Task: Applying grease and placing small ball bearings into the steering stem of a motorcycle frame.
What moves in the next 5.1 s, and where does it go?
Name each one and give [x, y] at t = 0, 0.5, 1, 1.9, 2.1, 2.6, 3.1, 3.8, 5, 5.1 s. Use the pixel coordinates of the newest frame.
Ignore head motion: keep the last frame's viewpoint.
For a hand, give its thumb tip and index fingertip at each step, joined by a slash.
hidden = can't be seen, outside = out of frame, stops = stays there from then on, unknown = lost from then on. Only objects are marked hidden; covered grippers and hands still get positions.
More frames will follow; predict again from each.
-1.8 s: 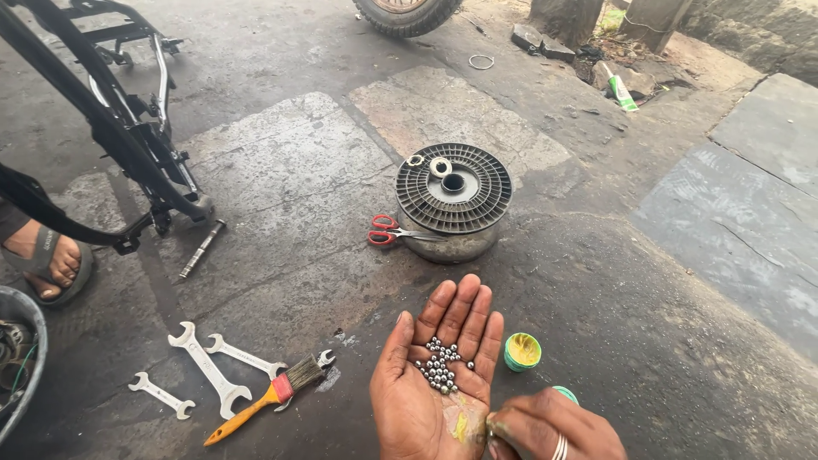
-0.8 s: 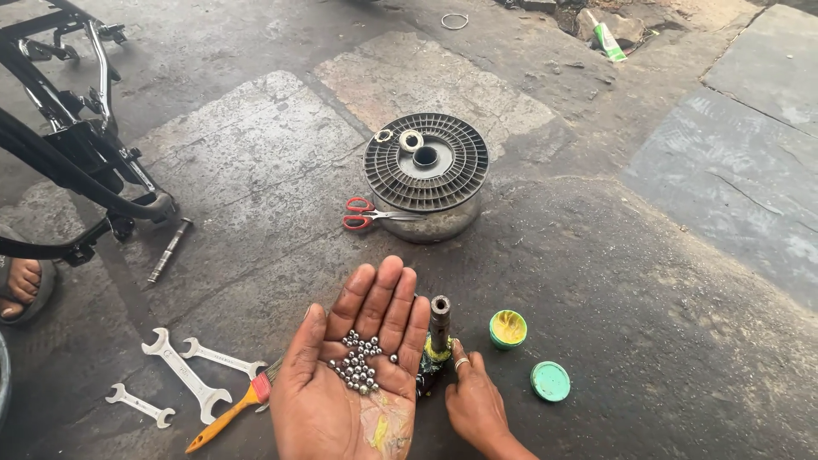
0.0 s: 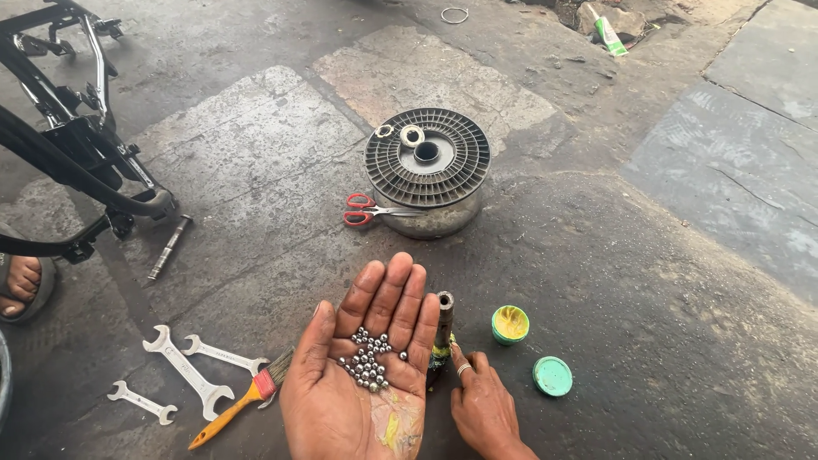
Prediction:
bunch of small steel ball bearings: [368, 360] [373, 362] [375, 363] [401, 363] [421, 374] [434, 383] [433, 380] [428, 378] [368, 371] [369, 371]
left hand: [323, 305]/[377, 270] [328, 307]/[382, 274] [332, 307]/[386, 274] [360, 309]/[413, 281] [379, 319]/[438, 286] [391, 324]/[454, 290] [393, 323]/[452, 288] [391, 328]/[444, 298] [330, 316]/[385, 284] [330, 315]/[385, 283]
right hand: [462, 391]/[460, 346] [462, 384]/[460, 339] [461, 375]/[456, 329] [520, 410]/[512, 373] [540, 416]/[506, 377] [534, 425]/[500, 367] [511, 427]/[479, 388] [497, 435]/[468, 408] [456, 350]/[457, 348] [456, 350]/[458, 348]

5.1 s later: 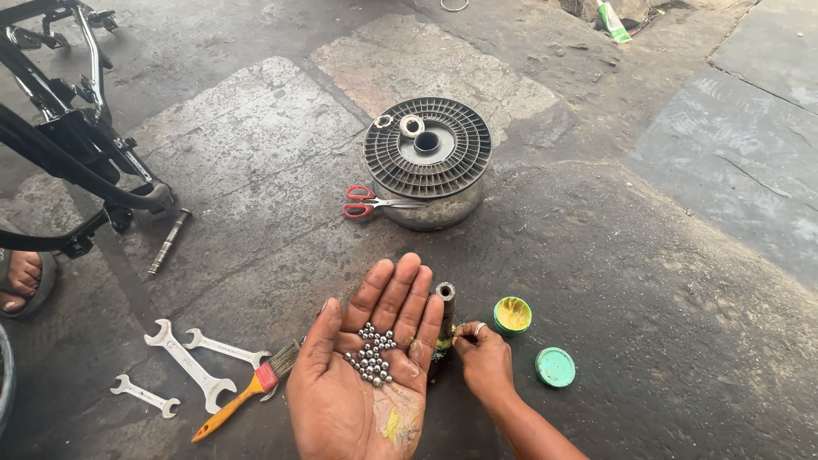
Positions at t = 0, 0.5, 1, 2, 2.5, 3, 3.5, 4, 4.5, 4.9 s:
bunch of small steel ball bearings: [372, 355] [372, 355] [379, 355] [382, 355] [385, 356] [387, 358] [389, 359] [392, 356] [390, 357] [385, 354]
left hand: [330, 300]/[386, 267] [332, 302]/[387, 269] [338, 301]/[392, 269] [340, 301]/[397, 269] [343, 302]/[400, 269] [344, 303]/[401, 268] [347, 305]/[403, 269] [348, 301]/[404, 266] [345, 303]/[402, 268] [340, 299]/[397, 264]
right hand: [457, 337]/[460, 335] [466, 341]/[463, 337] [461, 367]/[460, 341] [464, 366]/[463, 331] [464, 361]/[460, 323] [464, 357]/[456, 317] [460, 376]/[459, 323] [456, 386]/[465, 335] [454, 389]/[460, 339] [474, 362]/[482, 326]

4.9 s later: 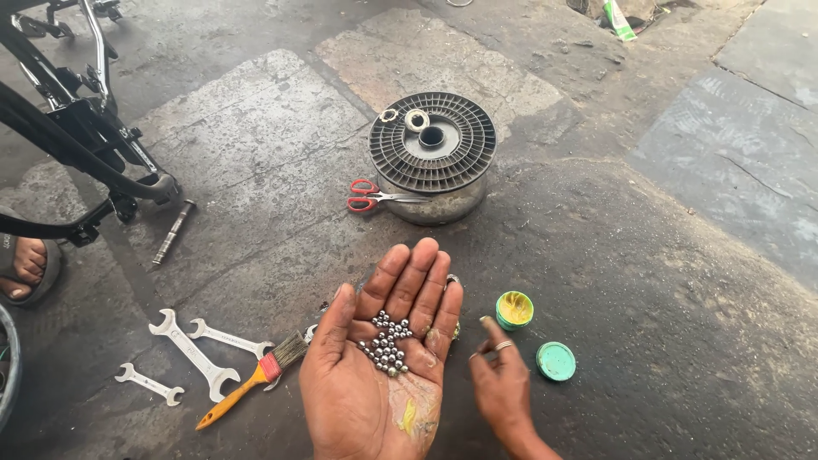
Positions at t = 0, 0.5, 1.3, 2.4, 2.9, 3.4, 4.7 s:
bunch of small steel ball bearings: [389, 344] [374, 341] [378, 343] [380, 339] [371, 336] [347, 335] [373, 325]
black motorcycle steering stem: [456, 327] [456, 327] [456, 327] hidden hidden [447, 341] hidden
left hand: [344, 288]/[402, 254] [329, 284]/[387, 247] [332, 287]/[391, 250] [332, 283]/[392, 246] [318, 278]/[381, 234] [296, 282]/[355, 239] [328, 269]/[379, 227]
right hand: [476, 355]/[485, 319] [474, 345]/[466, 332] [463, 364]/[464, 325] [509, 330]/[513, 314] [450, 301]/[482, 252] [427, 278]/[432, 250] [543, 345]/[519, 324]

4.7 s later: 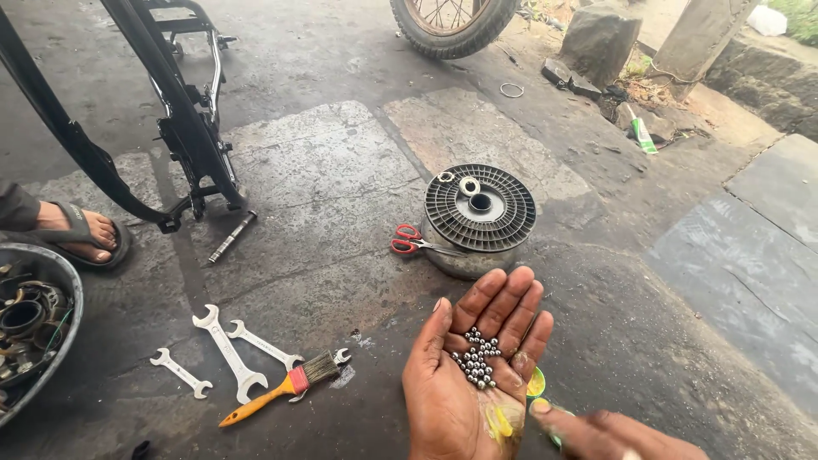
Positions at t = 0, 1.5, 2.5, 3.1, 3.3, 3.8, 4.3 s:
bunch of small steel ball bearings: [477, 359] [491, 370] [485, 378] [460, 369] [464, 367] [478, 369] [481, 371]
left hand: [441, 304]/[496, 278] [461, 314]/[524, 294] [457, 329]/[508, 308] [431, 316]/[485, 299] [437, 314]/[488, 295] [446, 315]/[505, 297] [450, 316]/[506, 297]
right hand: [566, 421]/[544, 396] [583, 444]/[538, 376] outside/[524, 425] outside/[490, 411] outside/[490, 403] outside/[490, 415] [489, 450]/[489, 400]

